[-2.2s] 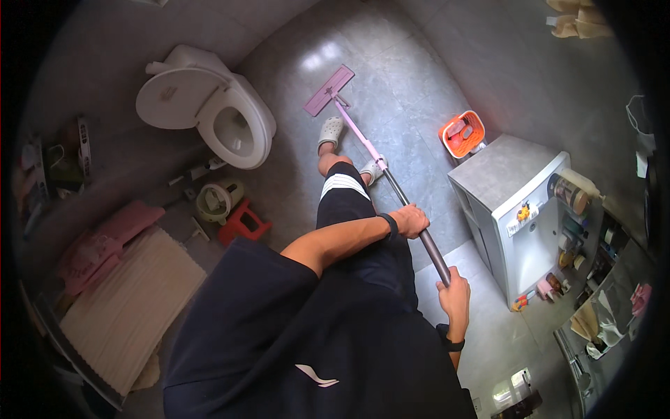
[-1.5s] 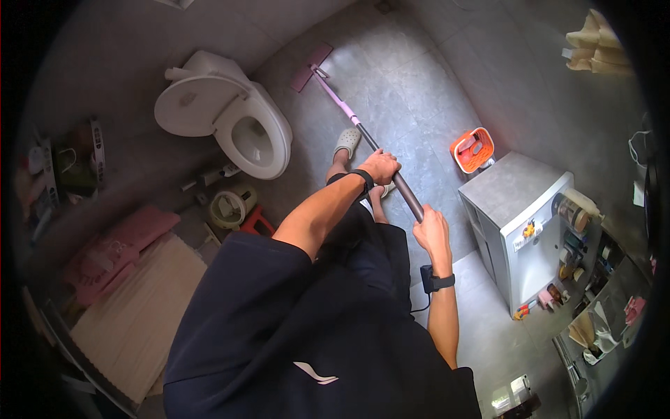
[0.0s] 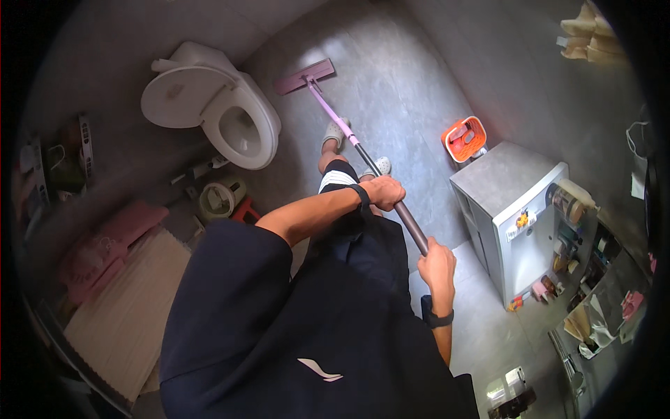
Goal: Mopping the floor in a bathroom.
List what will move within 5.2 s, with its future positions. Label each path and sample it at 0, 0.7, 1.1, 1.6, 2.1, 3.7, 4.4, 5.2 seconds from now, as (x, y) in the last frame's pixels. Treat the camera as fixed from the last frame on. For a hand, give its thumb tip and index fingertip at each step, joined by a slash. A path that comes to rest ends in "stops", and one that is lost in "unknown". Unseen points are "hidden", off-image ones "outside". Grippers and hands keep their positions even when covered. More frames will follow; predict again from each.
pink flat mop with long handle: (354, 140) (356, 132) (345, 111) (373, 150) (360, 132) (338, 115) (353, 163) (317, 102)
left hand: (389, 205)/(391, 200) (393, 203)/(395, 199) (389, 174)/(391, 168) (409, 215)/(411, 212) (400, 200)/(402, 197) (379, 182)/(381, 177) (388, 229)/(388, 223) (360, 172)/(359, 166)
right hand: (425, 256)/(430, 248) (430, 252)/(433, 243) (429, 215)/(431, 211) (439, 266)/(449, 262) (427, 246)/(437, 243) (401, 228)/(410, 219) (401, 267)/(410, 260) (373, 208)/(386, 201)

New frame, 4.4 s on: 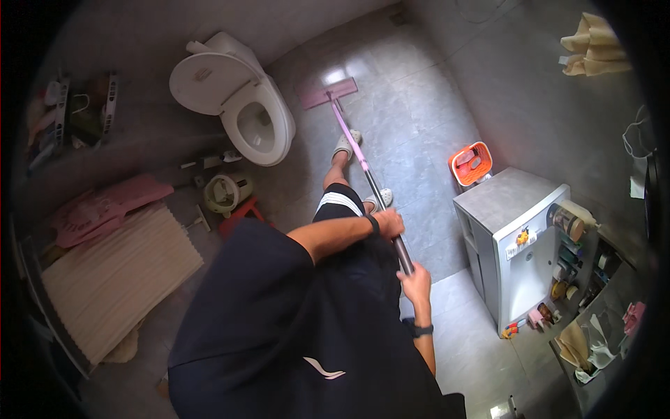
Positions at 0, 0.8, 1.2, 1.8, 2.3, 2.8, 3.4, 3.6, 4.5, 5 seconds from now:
pink flat mop with long handle: (364, 166) (338, 104) (335, 102) (380, 194) (368, 171) (326, 116) (377, 174) (381, 162) (380, 121) (399, 171)
left hand: (390, 236)/(390, 230) (369, 174)/(369, 169) (365, 170)/(365, 164) (392, 249)/(394, 239) (385, 219)/(385, 215) (341, 161)/(343, 157) (390, 244)/(391, 235) (387, 233)/(389, 227) (377, 186)/(386, 178) (395, 238)/(400, 236)
right hand: (398, 273)/(408, 267) (378, 206)/(391, 201) (372, 198)/(382, 189) (414, 306)/(423, 300) (411, 280)/(419, 277) (357, 219)/(367, 211) (409, 302)/(417, 294) (403, 296)/(410, 289) (384, 247)/(398, 244) (399, 303)/(413, 300)

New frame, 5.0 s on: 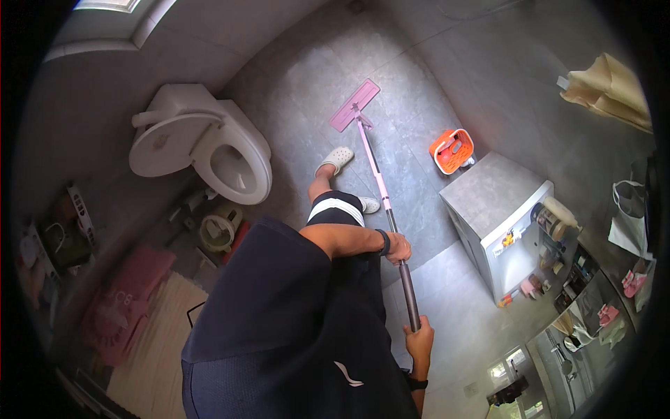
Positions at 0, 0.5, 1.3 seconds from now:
pink flat mop with long handle: (386, 202) (384, 191) (373, 212)
left hand: (393, 266)/(396, 260) (395, 247)/(395, 242) (385, 270)/(388, 266)
right hand: (405, 325)/(416, 320) (406, 306)/(411, 302) (388, 303)/(394, 305)

